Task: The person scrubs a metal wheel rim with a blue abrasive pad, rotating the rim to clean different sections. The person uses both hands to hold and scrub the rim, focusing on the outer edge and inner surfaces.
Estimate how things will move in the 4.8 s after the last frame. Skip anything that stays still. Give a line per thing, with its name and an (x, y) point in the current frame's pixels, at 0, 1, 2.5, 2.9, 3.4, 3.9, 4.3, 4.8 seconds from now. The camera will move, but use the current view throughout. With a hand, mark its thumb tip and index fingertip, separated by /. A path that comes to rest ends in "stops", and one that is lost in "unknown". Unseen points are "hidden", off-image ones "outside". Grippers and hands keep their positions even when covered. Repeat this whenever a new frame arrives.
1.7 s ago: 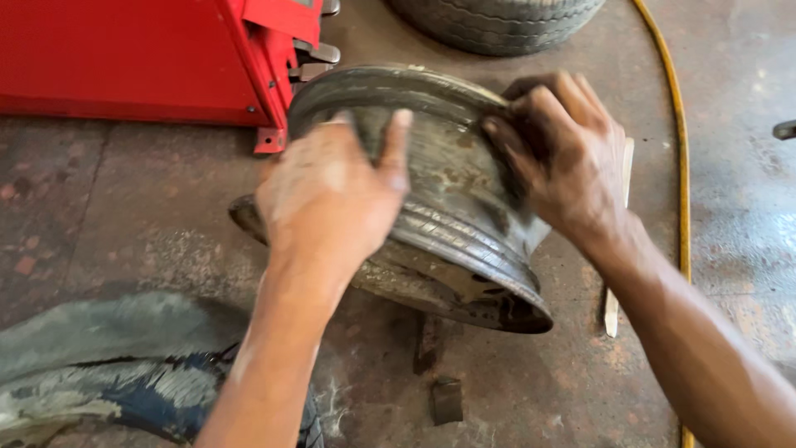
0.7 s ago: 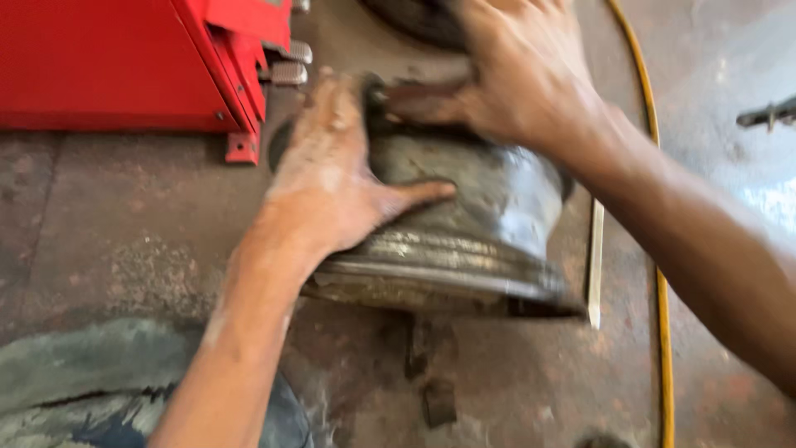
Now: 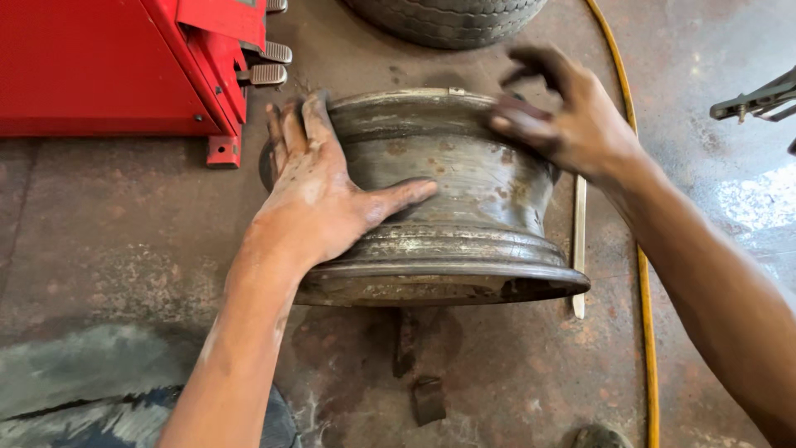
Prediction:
metal wheel rim: (427, 205) (456, 203) (431, 207) (399, 206) (414, 210) (436, 217) (435, 219) (446, 216)
maroon and blue abrasive pad: (525, 109) (455, 106) (539, 125) (530, 148) (544, 131) (435, 113) (417, 119) (471, 107)
left hand: (432, 199)/(310, 93) (485, 214)/(363, 112) (377, 222)/(292, 128) (291, 201)/(196, 148) (324, 207)/(246, 153) (423, 214)/(313, 110) (423, 215)/(320, 118) (429, 209)/(342, 119)
right hand: (480, 126)/(503, 52) (451, 130)/(475, 22) (495, 140)/(560, 37) (517, 154)/(532, 116) (522, 138)/(528, 144) (443, 141)/(463, 9) (428, 145)/(448, 6) (454, 138)/(477, 15)

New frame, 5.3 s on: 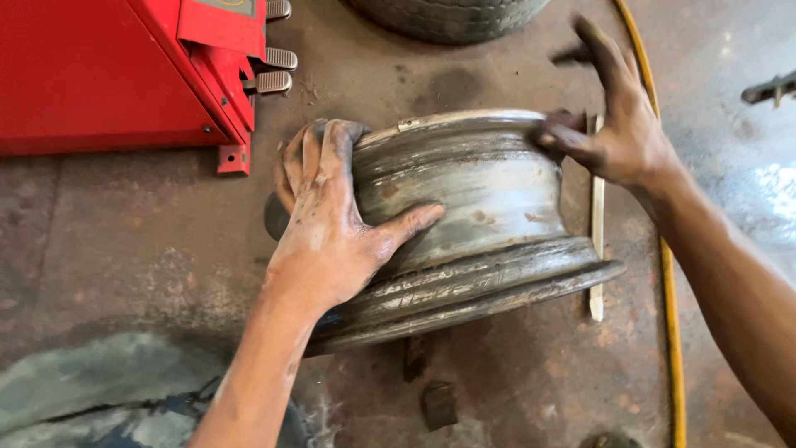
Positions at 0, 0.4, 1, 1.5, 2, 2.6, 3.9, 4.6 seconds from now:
metal wheel rim: (445, 227) (441, 221) (445, 230) (439, 235) (380, 248) (363, 252) (366, 252) (379, 261)
maroon and blue abrasive pad: (563, 123) (560, 121) (428, 113) (461, 115) (510, 151) (380, 133) (439, 121) (375, 133)
left hand: (435, 216)/(351, 131) (421, 220)/(354, 139) (421, 223)/(350, 136) (388, 231)/(317, 150) (271, 262)/(205, 205) (353, 256)/(217, 149) (363, 242)/(254, 157) (387, 227)/(270, 140)
right hand: (502, 144)/(548, 2) (505, 135)/(534, 15) (443, 143)/(429, 68) (456, 150)/(456, 17) (498, 152)/(495, 161) (368, 166)/(357, 53) (387, 152)/(367, 94) (382, 162)/(368, 110)

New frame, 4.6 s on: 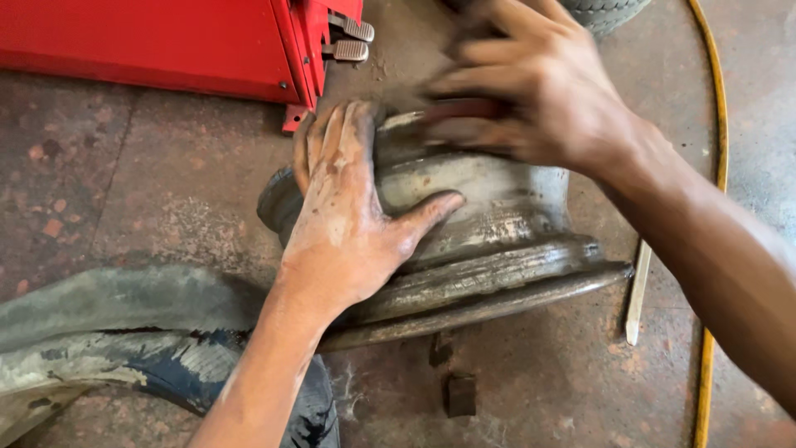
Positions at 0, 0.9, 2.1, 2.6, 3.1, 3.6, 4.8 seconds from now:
metal wheel rim: (448, 230) (452, 224) (423, 230) (451, 213) (443, 212) (451, 219) (421, 230)
maroon and blue abrasive pad: (460, 111) (543, 102) (564, 140) (588, 137) (552, 119) (476, 113) (549, 151)
left hand: (459, 200)/(368, 101) (465, 212)/(347, 124) (345, 226)/(278, 172) (440, 221)/(358, 102) (446, 213)/(362, 106) (450, 208)/(368, 109) (374, 219)/(296, 144)
right hand: (461, 140)/(458, 88) (507, 123)/(497, 111) (548, 145)/(546, 158) (546, 142)/(552, 78) (489, 131)/(490, 69) (474, 134)/(470, 75) (545, 141)/(539, 161)

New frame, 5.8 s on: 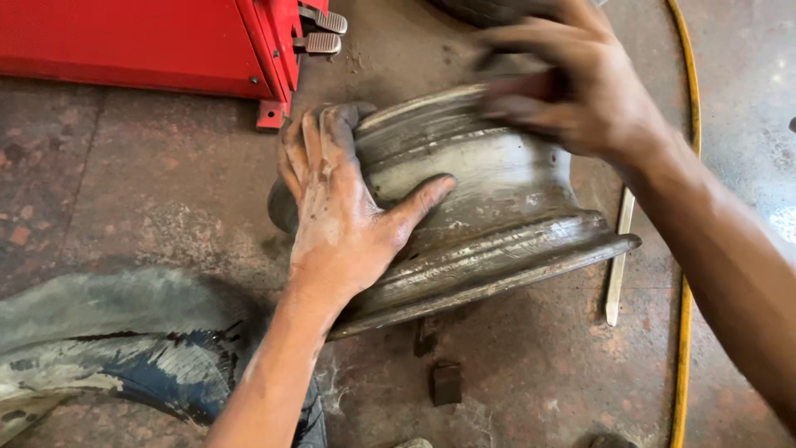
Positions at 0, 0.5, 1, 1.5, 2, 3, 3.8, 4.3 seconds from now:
maroon and blue abrasive pad: (525, 88) (584, 114) (649, 106) (603, 127) (563, 132) (551, 166) (573, 99) (584, 104)
left hand: (453, 193)/(353, 116) (441, 194)/(361, 122) (532, 196)/(499, 98) (591, 200)/(588, 96) (525, 179)/(495, 134) (489, 145)/(471, 119) (478, 193)/(338, 107) (464, 192)/(337, 112)
right hand: (484, 120)/(482, 41) (556, 118)/(571, 83) (704, 62)/(674, 60) (629, 144)/(605, 90) (599, 130)/(574, 110) (539, 220)/(543, 133) (548, 122)/(551, 98) (517, 125)/(544, 105)

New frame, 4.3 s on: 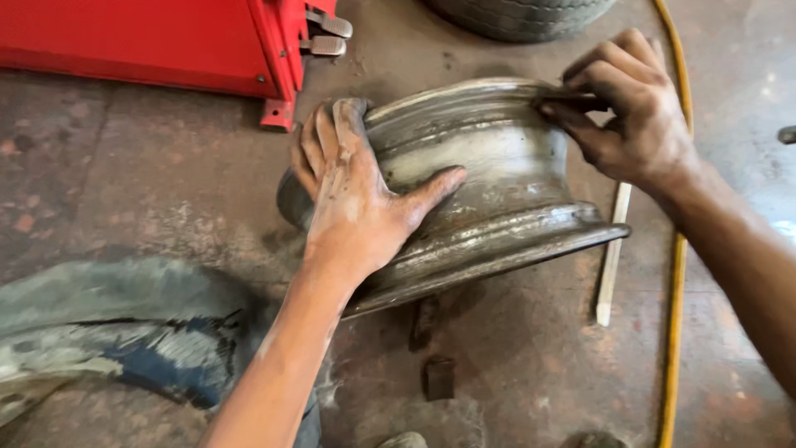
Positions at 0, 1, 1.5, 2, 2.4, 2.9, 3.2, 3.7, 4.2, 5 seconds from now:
metal wheel rim: (450, 197) (461, 210) (464, 209) (433, 211) (437, 203) (444, 199) (436, 203) (432, 197) (443, 192) (447, 198)
maroon and blue abrasive pad: (575, 100) (462, 86) (443, 87) (563, 119) (563, 109) (546, 90) (434, 85) (544, 99) (563, 103) (584, 140)
left hand: (461, 181)/(341, 103) (458, 190)/(365, 102) (435, 193)/(345, 110) (370, 205)/(274, 138) (400, 216)/(319, 98) (454, 186)/(357, 81) (462, 186)/(356, 77) (441, 184)/(343, 92) (469, 176)/(379, 84) (454, 188)/(362, 76)
right hand: (512, 119)/(537, 101) (475, 114)/(478, 75) (473, 118)/(474, 81) (547, 129)/(545, 133) (543, 136)/(538, 110) (503, 121)/(504, 92) (460, 113)/(460, 99) (509, 120)/(541, 98) (503, 114)/(546, 96) (554, 140)/(582, 128)

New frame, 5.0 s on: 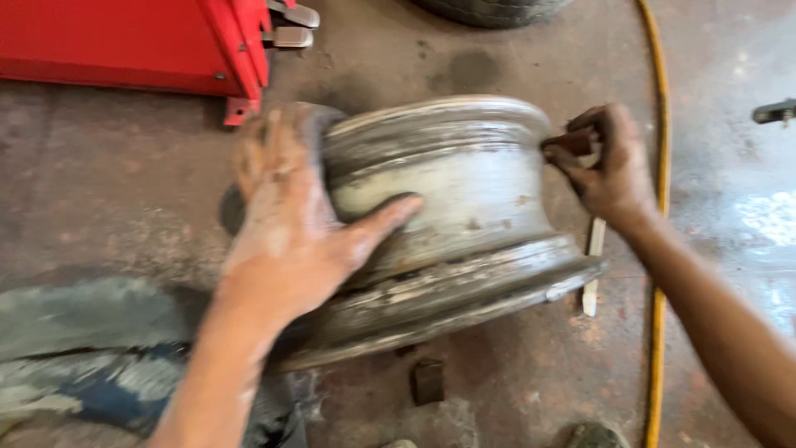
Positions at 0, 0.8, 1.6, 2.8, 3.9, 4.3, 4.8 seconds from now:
metal wheel rim: (420, 230) (423, 242) (433, 243) (502, 162) (499, 218) (520, 243) (461, 225)
maroon and blue abrasive pad: (572, 143) (513, 100) (540, 189) outside (427, 44) (438, 70) (461, 311)
left hand: (429, 216)/(317, 95) (467, 214)/(387, 102) (462, 187)/(387, 116) (426, 202)/(394, 160) (402, 178)/(385, 121) (429, 241)/(431, 185) (360, 150)/(316, 120)
right hand: (540, 144)/(569, 129) (465, 135)/(488, 90) (558, 175)/(547, 171) outside (423, 84)/(412, 97) (433, 105)/(430, 127) (439, 291)/(449, 270)

